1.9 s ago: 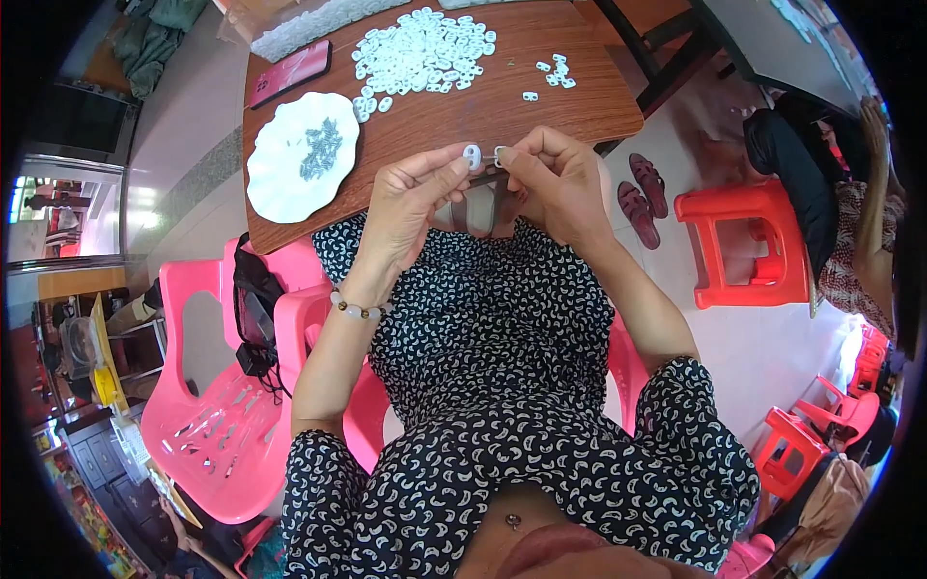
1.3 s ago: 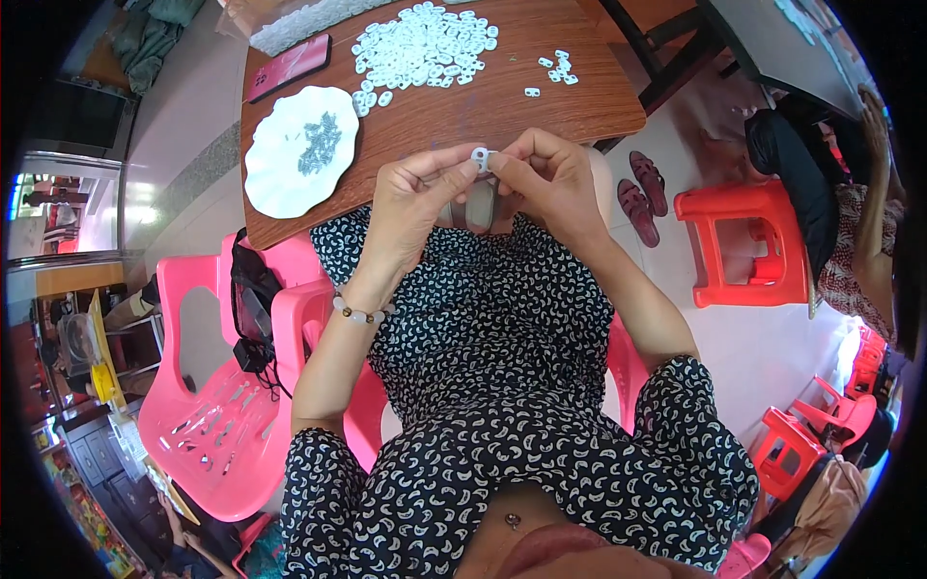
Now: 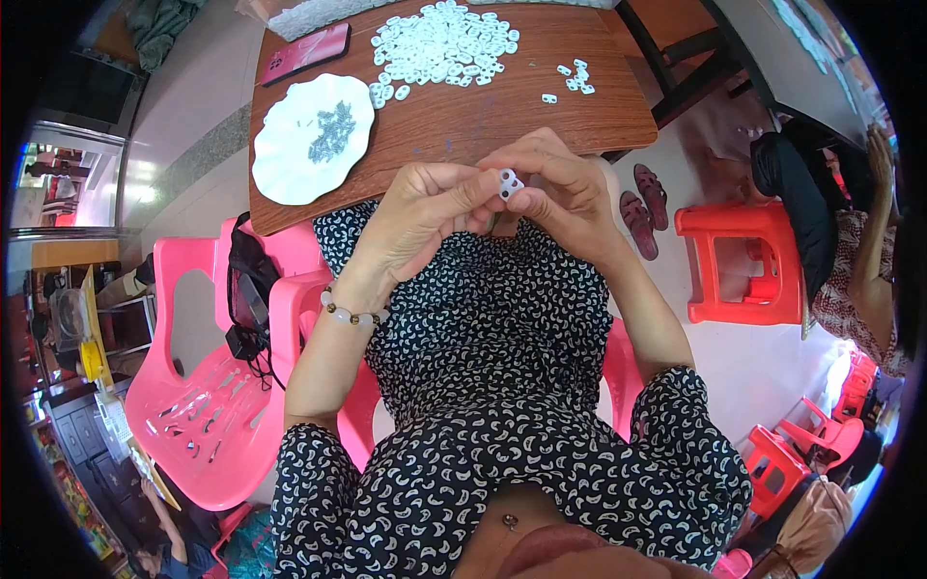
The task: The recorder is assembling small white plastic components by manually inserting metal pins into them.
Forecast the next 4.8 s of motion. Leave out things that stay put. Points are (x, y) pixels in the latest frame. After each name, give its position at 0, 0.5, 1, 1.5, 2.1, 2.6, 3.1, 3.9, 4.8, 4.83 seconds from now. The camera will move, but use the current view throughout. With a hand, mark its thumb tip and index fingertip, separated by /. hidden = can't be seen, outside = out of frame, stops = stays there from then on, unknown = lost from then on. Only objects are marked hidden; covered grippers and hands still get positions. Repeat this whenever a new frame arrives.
white oval plastic cover: (508, 182) (512, 188) (520, 186) (519, 163) (523, 147) hidden hidden hidden hidden hidden
small white plastic piece: (549, 98) (549, 98) (549, 98) (549, 98) (549, 98) (549, 98) (549, 98) (549, 98) (558, 115) (559, 116)
left hand: (484, 178)/(502, 191) (494, 182)/(509, 192) (499, 184)/(514, 193) (495, 161)/(513, 179) (503, 137)/(521, 152) (441, 124)/(436, 138) (452, 128)/(446, 137) (450, 128)/(443, 141) (416, 114)/(417, 113) (406, 109)/(407, 108)
right hand: (505, 205)/(493, 168) (507, 211)/(480, 164) (514, 213)/(485, 171) (523, 173)/(492, 146) (528, 156)/(506, 124) (545, 24)/(539, 28) outside (556, 99)/(559, 89) (560, 117)/(567, 114) (560, 118)/(566, 115)

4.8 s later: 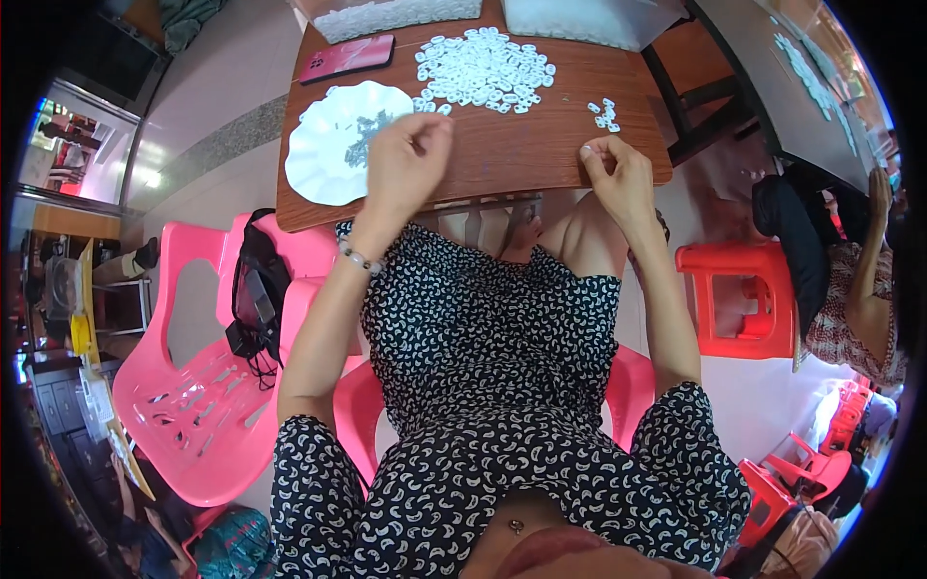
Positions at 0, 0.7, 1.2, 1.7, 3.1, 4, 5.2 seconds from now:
small white plastic piece: (587, 151) (579, 147) (562, 162) hidden (551, 183) (553, 191) (545, 199)
left hand: (446, 128)/(446, 127) (336, 125)/(331, 128) (437, 132)/(446, 133) (517, 186)/(513, 168) (521, 182)/(526, 193) (531, 190)/(534, 195) (532, 198)/(531, 203)
right hand: (586, 152)/(590, 150) (579, 148)/(586, 146) (560, 171)/(557, 158) (523, 208)/(521, 194) (549, 189)/(540, 180) (555, 191)/(549, 196) (546, 198)/(547, 208)

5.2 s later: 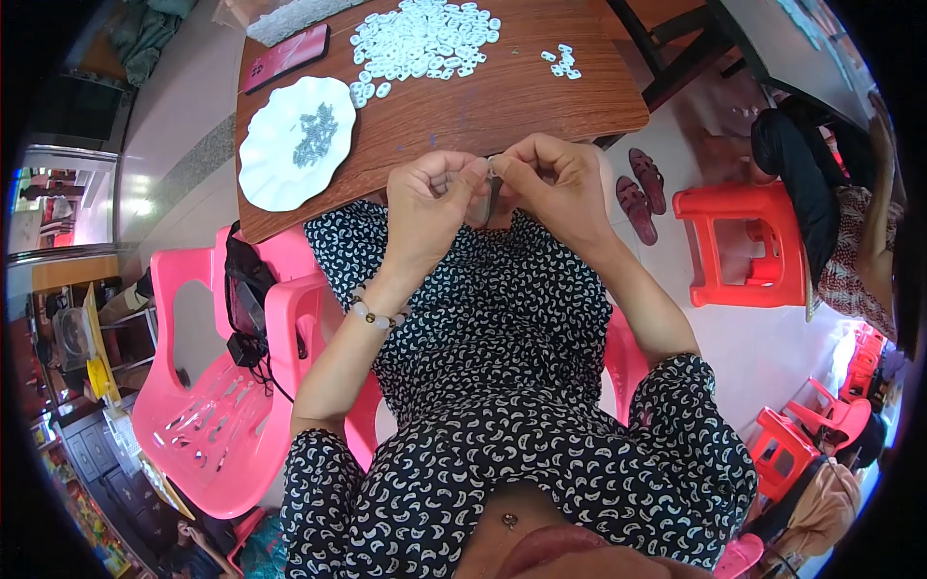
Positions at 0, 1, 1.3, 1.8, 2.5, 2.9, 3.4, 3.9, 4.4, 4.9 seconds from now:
small white plastic piece: (491, 166) (495, 162) (493, 163) (490, 167) (492, 164) (498, 156) (577, 82) hidden hidden hidden
left hand: (484, 166)/(486, 171) (479, 161)/(484, 168) (480, 164)/(485, 170) (483, 166)/(485, 171) (478, 164)/(483, 171) (472, 157)/(479, 165) (427, 119)/(421, 128) stops
right hand: (499, 164)/(503, 174) (502, 160)/(504, 171) (501, 161)/(506, 174) (498, 165)/(502, 175) (499, 161)/(502, 174) (505, 152)/(507, 164) (581, 84)/(591, 93) (520, 62)/(519, 55) (480, 72)/(482, 68) (488, 67)/(489, 68)

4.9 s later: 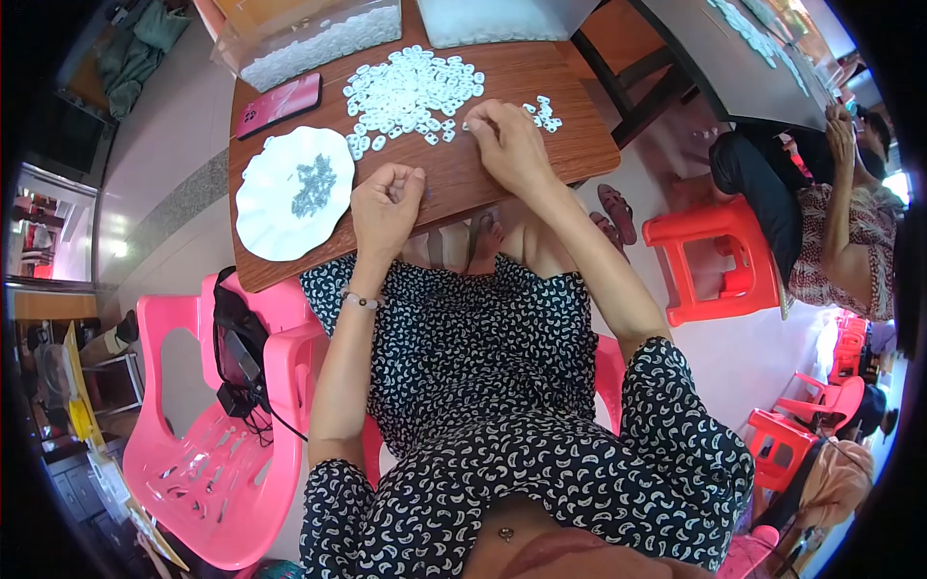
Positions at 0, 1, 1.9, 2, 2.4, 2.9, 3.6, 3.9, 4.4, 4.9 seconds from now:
small white plastic piece: (468, 126) (478, 149) (496, 145) (490, 147) (491, 147) (459, 161) (450, 174) (449, 176) (447, 180) (448, 184)
left hand: (420, 172)/(418, 182) (422, 172)/(420, 180) (429, 171)/(423, 177) (427, 171)/(422, 179) (427, 171)/(422, 178) (415, 166)/(418, 170) (435, 181)/(444, 187) (438, 181)/(446, 186) stops
right hand: (475, 121)/(475, 121) (485, 150)/(473, 146) (494, 145)/(487, 139) (491, 146)/(487, 141) (492, 149)/(490, 150) (466, 166)/(464, 166) (460, 174)/(458, 180) (457, 177)/(459, 182) (454, 181)/(456, 186) (455, 184)/(457, 191)

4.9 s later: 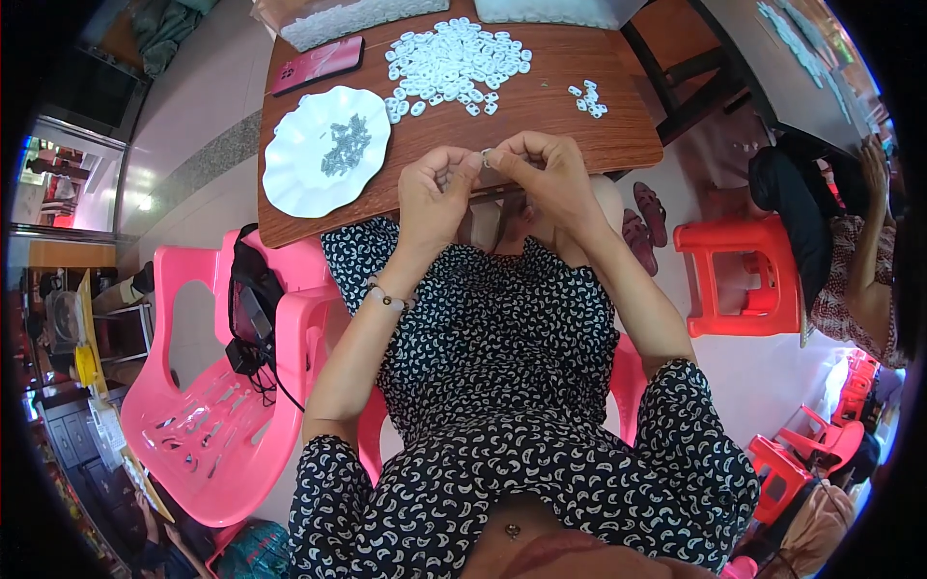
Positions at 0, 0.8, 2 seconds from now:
left hand: (479, 158)/(482, 165) (469, 151)/(481, 161) (454, 141)/(478, 156)

